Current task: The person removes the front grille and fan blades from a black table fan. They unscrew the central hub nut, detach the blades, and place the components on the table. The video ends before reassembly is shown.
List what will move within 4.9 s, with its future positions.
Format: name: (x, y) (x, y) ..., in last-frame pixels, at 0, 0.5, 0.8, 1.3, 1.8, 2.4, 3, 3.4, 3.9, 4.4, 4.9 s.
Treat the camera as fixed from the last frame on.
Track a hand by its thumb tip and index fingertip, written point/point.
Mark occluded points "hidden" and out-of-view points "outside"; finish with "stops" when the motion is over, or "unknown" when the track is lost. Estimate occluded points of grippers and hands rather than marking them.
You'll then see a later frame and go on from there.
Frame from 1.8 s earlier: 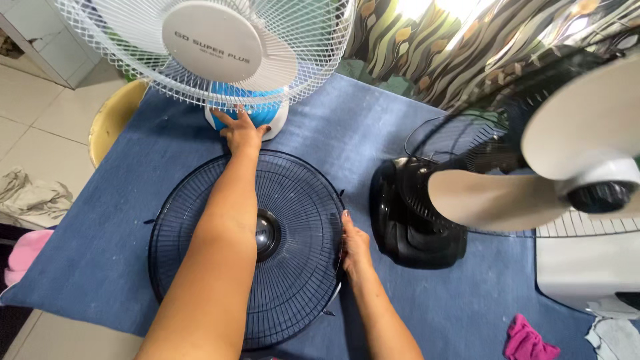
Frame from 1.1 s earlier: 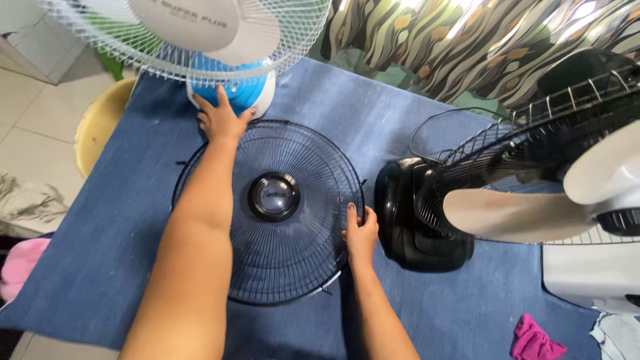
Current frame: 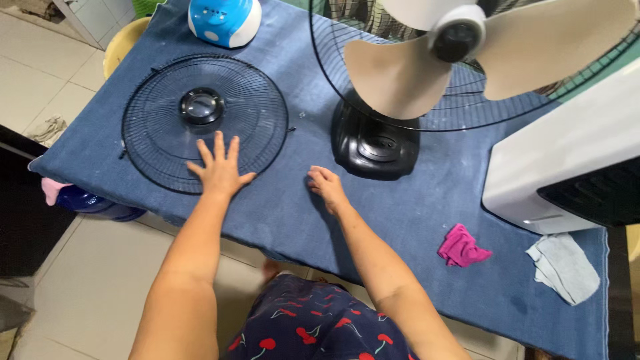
black round front fan grille: (203, 116) (199, 123) (198, 129) stops
beige three-blade fan propeller: (457, 32) (457, 32) (457, 32) (457, 32) (457, 32) (461, 28) (463, 21) (466, 18) (468, 20) (475, 24) (472, 25)
black round hub nut: (456, 41) (456, 41) (456, 41) (456, 41) (456, 41) (456, 41) (471, 36) (472, 33) (471, 33) (475, 38) (483, 34)
left hand: (253, 178)/(234, 137) (286, 162)/(258, 135) (317, 148)/(293, 130) (421, 120)/(402, 93) (465, 65)/(438, 37) (424, 32)/(432, 32) (435, 15)/(446, 40) (440, 19)/(449, 49) (444, 17)/(450, 49) (448, 23)/(455, 48) (450, 27)/(450, 38)
right hand: (311, 170)/(309, 167) (382, 158)/(368, 158) (412, 153)/(396, 151) (466, 124)/(446, 120) (505, 93)/(480, 84) (514, 59)/(492, 60) (463, 41)/(503, 33) (459, 43)/(487, 33) (459, 37)/(498, 19) (463, 27)/(496, 33) (472, 20)/(504, 29)

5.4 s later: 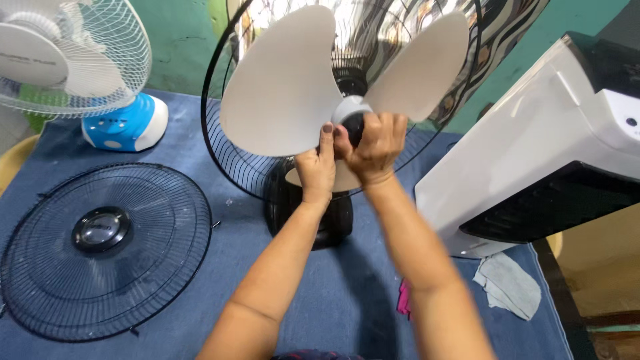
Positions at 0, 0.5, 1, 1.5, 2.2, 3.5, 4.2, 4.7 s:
left hand: (329, 126)/(331, 124) (333, 131)/(331, 129) (329, 133)/(333, 139) (327, 131)/(331, 141) (331, 128)/(328, 128) (325, 129)/(331, 138) (323, 134)/(333, 145) (343, 146)/(339, 139)
right hand: (336, 124)/(365, 119) (338, 134)/(365, 127) (332, 137)/(359, 124) (343, 130)/(357, 125) (352, 124)/(376, 124) (352, 148)/(375, 142) (379, 145)/(375, 156) (385, 159)/(386, 144)

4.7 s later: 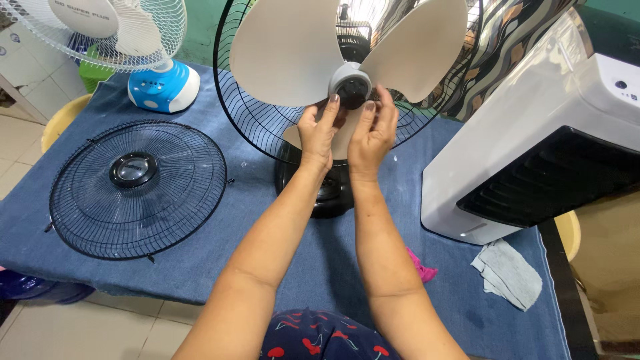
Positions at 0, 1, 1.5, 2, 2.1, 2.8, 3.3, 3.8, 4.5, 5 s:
black round hub nut: (352, 92) (343, 92) (345, 94) (342, 94) (342, 95) (336, 145) (298, 194) (251, 223) (216, 220) (218, 226)
left hand: (334, 96)/(336, 95) (332, 122)/(329, 100) (332, 119)/(332, 104) (305, 112)/(322, 100) (306, 110)/(325, 98) (307, 115)/(327, 110) (283, 176)/(294, 181) (233, 209)/(242, 209) (213, 213)/(210, 210) (270, 160)/(266, 151)
right hand: (369, 108)/(374, 96) (375, 112)/(366, 116) (370, 117)/(362, 100) (392, 117)/(372, 104) (376, 118)/(361, 103) (370, 119)/(355, 104) (314, 188)/(307, 181) (250, 215)/(241, 213) (226, 210)/(220, 210) (289, 164)/(286, 164)

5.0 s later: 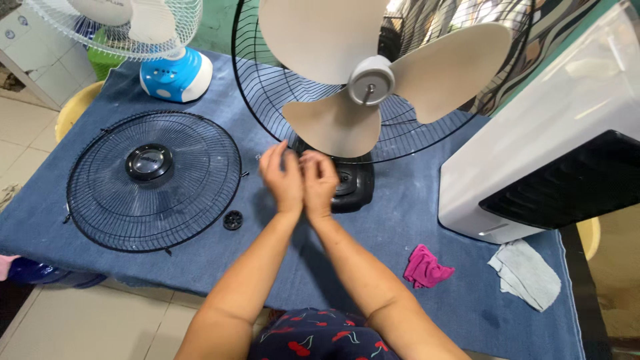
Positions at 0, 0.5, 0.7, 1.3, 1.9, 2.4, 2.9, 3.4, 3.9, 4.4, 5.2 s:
black table fan body with rear grille: (348, 130) (348, 130) (348, 130) (348, 130) (350, 122) stops
beige three-blade fan propeller: (371, 82) (374, 80) (374, 76) (376, 80) (373, 78) (374, 75) (366, 69) (372, 69) (371, 69) (372, 71) (377, 74)
left hand: (290, 153)/(285, 144) (369, 97)/(343, 80) (374, 91)/(347, 83) (375, 92)/(344, 78) (347, 87)/(350, 90) (356, 82)/(340, 92) (339, 82)/(348, 94) (339, 95)/(351, 76) (347, 91)/(353, 75) (327, 68)/(319, 58) (380, 69)/(382, 54)
right hand: (310, 158)/(306, 158) (384, 96)/(386, 94) (381, 93)/(381, 92) (381, 93)/(379, 97) (368, 79)/(380, 91) (366, 77)/(396, 81) (337, 73)/(384, 53) (351, 74)/(394, 59) (349, 70)/(393, 55) (351, 70)/(397, 66) (373, 89)/(398, 81)

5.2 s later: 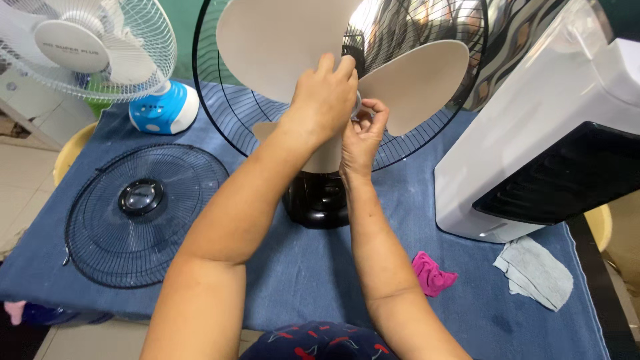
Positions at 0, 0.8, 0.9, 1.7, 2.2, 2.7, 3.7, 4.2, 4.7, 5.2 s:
left hand: (344, 96)/(344, 82) (338, 101)/(343, 83) (339, 99)/(340, 83) (349, 109)/(318, 98) (327, 108)/(325, 119) (325, 108)/(319, 111) (325, 93)/(316, 94) (328, 106)/(318, 104) (328, 107)/(319, 108) (348, 113)/(328, 107)
right hand: (343, 113)/(366, 103) (340, 115)/(351, 112) (342, 112)/(341, 118) (349, 109)/(344, 113) (347, 109)/(341, 119) (332, 111)/(338, 112) (331, 106)/(341, 114) (338, 102)/(342, 116) (341, 105)/(355, 114) (344, 108)/(349, 108)

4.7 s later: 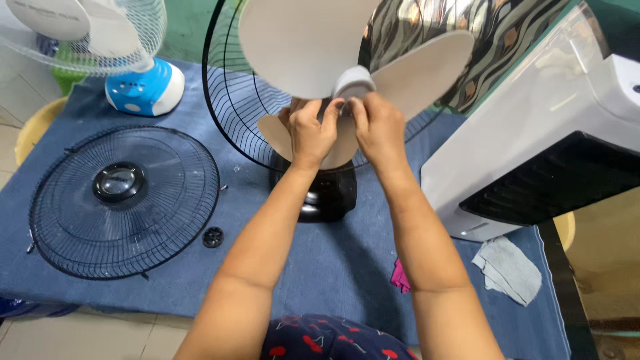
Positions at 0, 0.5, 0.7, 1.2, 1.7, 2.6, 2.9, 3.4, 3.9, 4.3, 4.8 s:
black table fan body with rear grille: (332, 135) (334, 132) (338, 133) (337, 135) (339, 139) (319, 132) (308, 128) (310, 119) (323, 124) (342, 128) (334, 125)
beige three-blade fan propeller: (354, 89) (350, 90) (350, 91) (348, 91) (349, 94) (348, 91) (345, 87) (382, 95) (432, 96) (426, 102) (392, 107)
left hand: (341, 102)/(331, 101) (362, 109)/(340, 102) (360, 104)/(350, 101) (347, 110)/(349, 110) (354, 106)/(346, 101) (302, 119)/(312, 110) (312, 120)/(313, 108) (335, 181)/(323, 129) (278, 62)/(266, 38) (356, 66)/(353, 31) (345, 66)/(353, 50)
right hand: (354, 101)/(367, 110) (356, 103)/(359, 103) (354, 102)/(358, 99) (347, 104)/(360, 108) (349, 102)/(358, 103) (313, 101)/(361, 70) (325, 95)/(352, 69) (379, 108)/(395, 85) (401, 127)/(412, 109) (410, 111)/(425, 97) (386, 110)/(411, 98)

